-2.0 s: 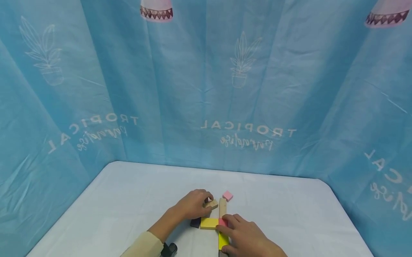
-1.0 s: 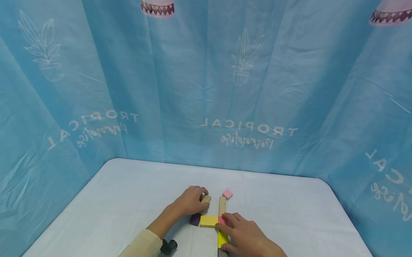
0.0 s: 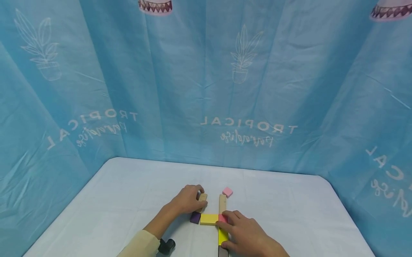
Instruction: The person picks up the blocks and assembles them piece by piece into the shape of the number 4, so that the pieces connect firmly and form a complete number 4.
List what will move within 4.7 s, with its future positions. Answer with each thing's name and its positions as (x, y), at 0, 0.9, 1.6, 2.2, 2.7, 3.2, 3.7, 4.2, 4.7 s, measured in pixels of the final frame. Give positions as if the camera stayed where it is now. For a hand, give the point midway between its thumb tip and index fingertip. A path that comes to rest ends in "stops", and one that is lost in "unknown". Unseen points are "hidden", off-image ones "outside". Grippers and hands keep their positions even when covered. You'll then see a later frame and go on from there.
light pink square block: (227, 192) (227, 192) (227, 192) (227, 192) (227, 192) (228, 191) (227, 191) (221, 186) (211, 188)
left hand: (201, 197) (201, 195) (205, 190) (214, 188) (224, 191) (225, 191) (223, 190) (218, 184) (208, 188)

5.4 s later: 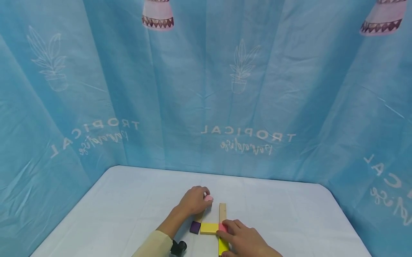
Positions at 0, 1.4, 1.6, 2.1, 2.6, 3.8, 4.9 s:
left hand: (206, 198) (202, 197) (202, 197) (202, 196) (203, 196) (200, 194) (197, 195)

